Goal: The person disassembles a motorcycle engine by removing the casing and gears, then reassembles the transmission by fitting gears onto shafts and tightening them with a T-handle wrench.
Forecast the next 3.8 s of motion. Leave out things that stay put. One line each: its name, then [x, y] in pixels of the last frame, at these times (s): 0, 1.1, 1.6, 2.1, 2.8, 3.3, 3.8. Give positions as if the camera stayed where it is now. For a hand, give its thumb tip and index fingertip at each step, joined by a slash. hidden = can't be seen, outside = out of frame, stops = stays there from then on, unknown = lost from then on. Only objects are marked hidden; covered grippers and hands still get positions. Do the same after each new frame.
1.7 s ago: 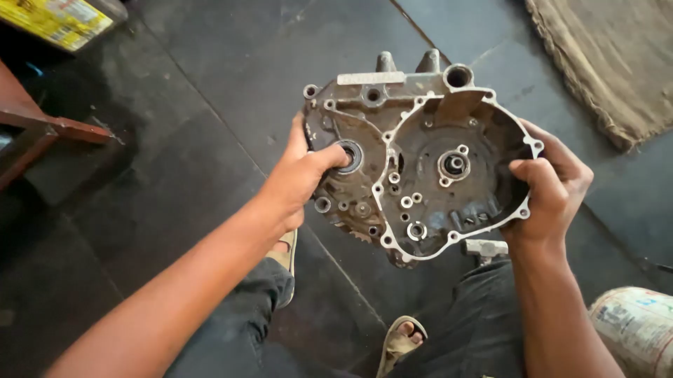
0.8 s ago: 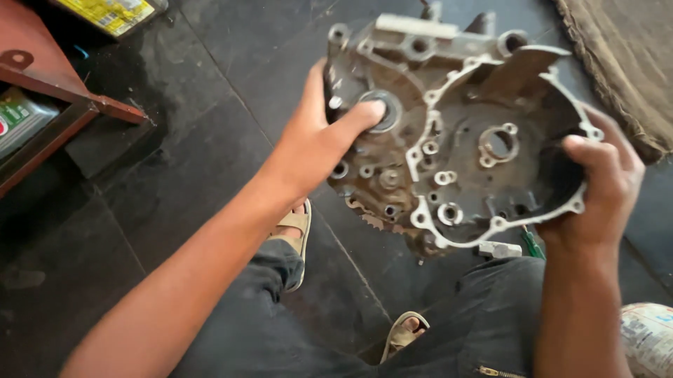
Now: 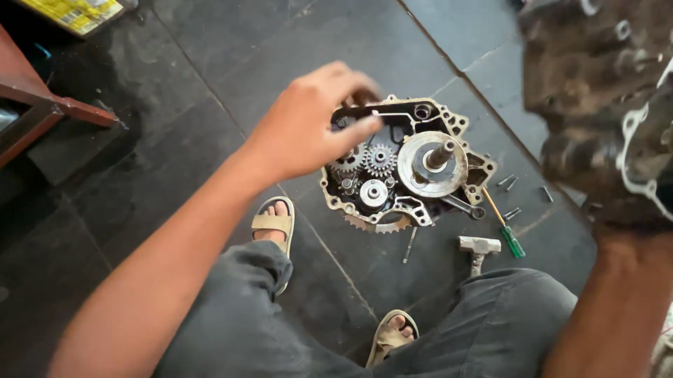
empty metal crankcase half: hidden [578, 180] [571, 182] [571, 179] [525, 118] stops
left hand: [380, 112]/[374, 78] [372, 148]/[374, 136] [376, 151]/[373, 139] [376, 158]/[369, 143] [373, 163]/[372, 145] [370, 165]/[375, 142] [372, 164]/[382, 140]

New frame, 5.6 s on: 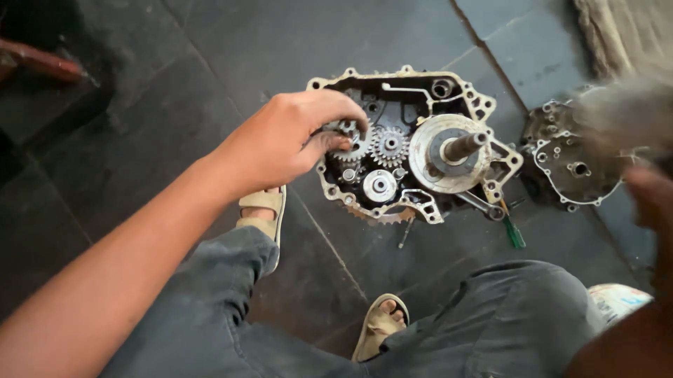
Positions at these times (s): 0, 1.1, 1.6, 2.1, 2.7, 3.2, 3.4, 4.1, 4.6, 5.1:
large hammer with metal handle: [626, 121] [401, 123] [396, 133] [399, 123] [404, 122] [410, 122] [407, 123] [410, 126] stops
left hand: [344, 144]/[362, 123] [334, 156]/[359, 131] [339, 156]/[361, 139] [328, 140]/[346, 124] [323, 146]/[348, 128] [328, 141]/[344, 125] [328, 138]/[344, 124] [335, 147]/[352, 137] [347, 154]/[362, 137] [333, 150]/[345, 133]
right hand: [615, 152]/[618, 149] [431, 138]/[406, 98] [432, 137]/[413, 103] [445, 120]/[435, 94] [447, 124]/[436, 100] [450, 127]/[440, 101] [451, 127]/[440, 102] [447, 131]/[441, 103] [450, 147]/[434, 104] [456, 152]/[438, 108]

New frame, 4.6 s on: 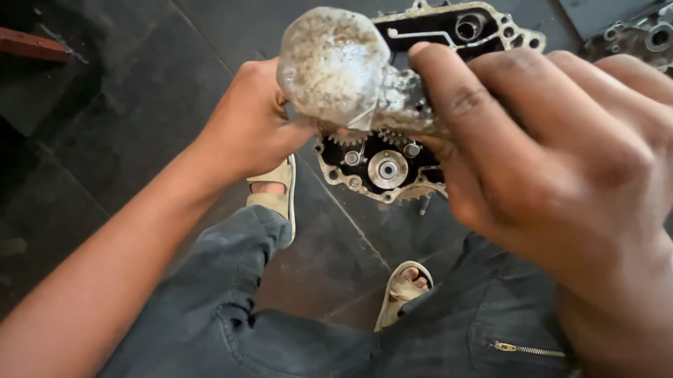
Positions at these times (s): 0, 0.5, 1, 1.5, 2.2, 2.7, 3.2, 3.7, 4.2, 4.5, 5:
large hammer with metal handle: [400, 97] [397, 95] [393, 100] [373, 95] [392, 98] [390, 102] [397, 118] [388, 129] [406, 119] [398, 127] [419, 114]
left hand: [331, 123]/[346, 98] [314, 119]/[327, 94] [299, 128]/[311, 90] [284, 127]/[297, 98] [288, 141]/[298, 94] [290, 135]/[289, 87] [328, 159]/[351, 89] [348, 143]/[362, 99] [343, 141]/[350, 91] [357, 141]/[365, 95] [340, 136]/[340, 70]
right hand: [456, 109]/[427, 51] [465, 115]/[433, 56] [463, 95]/[435, 59] [480, 105]/[433, 61] [461, 106]/[437, 60] [483, 117]/[440, 69] [471, 129]/[437, 75] [470, 140]/[423, 88] [483, 132]/[440, 73] [481, 150]/[434, 85] [498, 147]/[445, 78]

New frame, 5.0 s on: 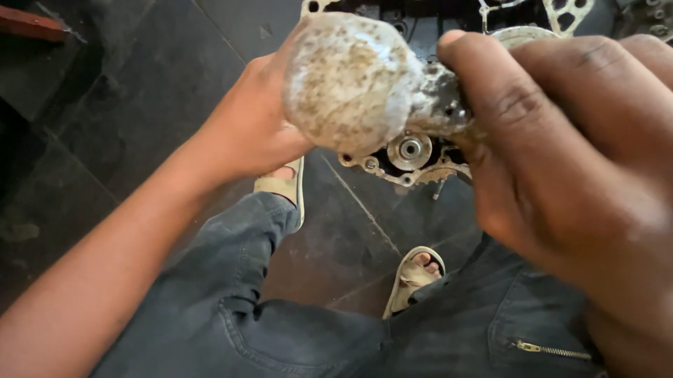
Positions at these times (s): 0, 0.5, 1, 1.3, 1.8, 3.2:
large hammer with metal handle: [429, 97] [503, 64] [482, 61] [480, 59] [486, 56] [416, 160]
left hand: [341, 121]/[341, 46] [350, 162]/[338, 133] [355, 149]/[343, 134] [354, 146]/[347, 133] [345, 144]/[349, 131] [347, 149]/[345, 139]
right hand: [519, 135]/[460, 54] [493, 128]/[484, 107] [482, 108]/[473, 102] [468, 97]/[490, 48] [468, 103]/[462, 79] [433, 158]/[410, 116]

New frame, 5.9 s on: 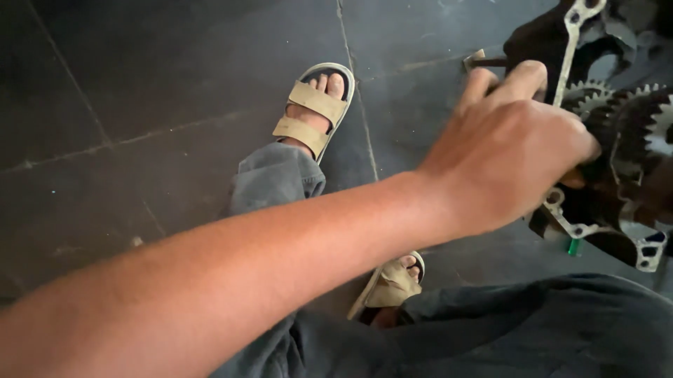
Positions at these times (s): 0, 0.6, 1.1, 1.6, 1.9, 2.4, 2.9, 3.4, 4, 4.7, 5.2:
left hand: [559, 145]/[566, 164] [536, 151]/[543, 167] [535, 158]/[544, 167] [548, 173]/[571, 163] [542, 165]/[555, 164] [543, 173]/[567, 157] [554, 181]/[572, 166] [542, 176]/[560, 165] [533, 172]/[563, 163] [550, 187]/[563, 163] [530, 181]/[547, 162]

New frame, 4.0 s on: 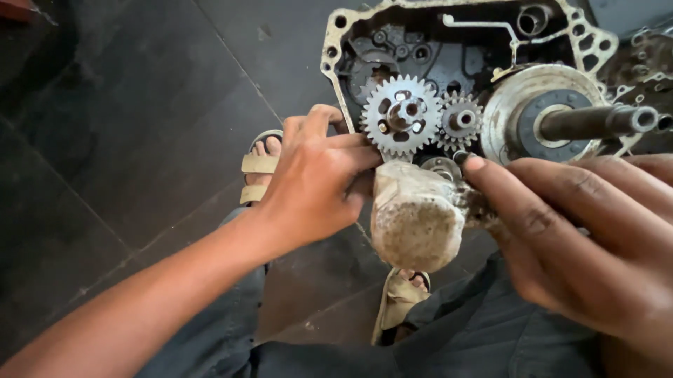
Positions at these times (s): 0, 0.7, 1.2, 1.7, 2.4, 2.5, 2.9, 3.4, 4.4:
large hammer with metal handle: [468, 208] [443, 208] [469, 196] [448, 205] [454, 203] [452, 201] [443, 192] [473, 230] [453, 217]
left hand: [361, 179]/[380, 163] [379, 186]/[382, 162] [366, 186]/[375, 164] [383, 181]/[378, 163] [385, 187]/[388, 167] [385, 189]/[388, 167] [379, 188]/[387, 165] [364, 179]/[376, 160] [360, 183]/[377, 169]
right hand: [503, 207]/[475, 165] [487, 208]/[466, 173] [510, 203]/[484, 160] [499, 208]/[474, 169] [503, 210]/[474, 163] [505, 207]/[476, 162] [502, 200]/[476, 160] [504, 236]/[479, 184] [503, 214]/[477, 179]

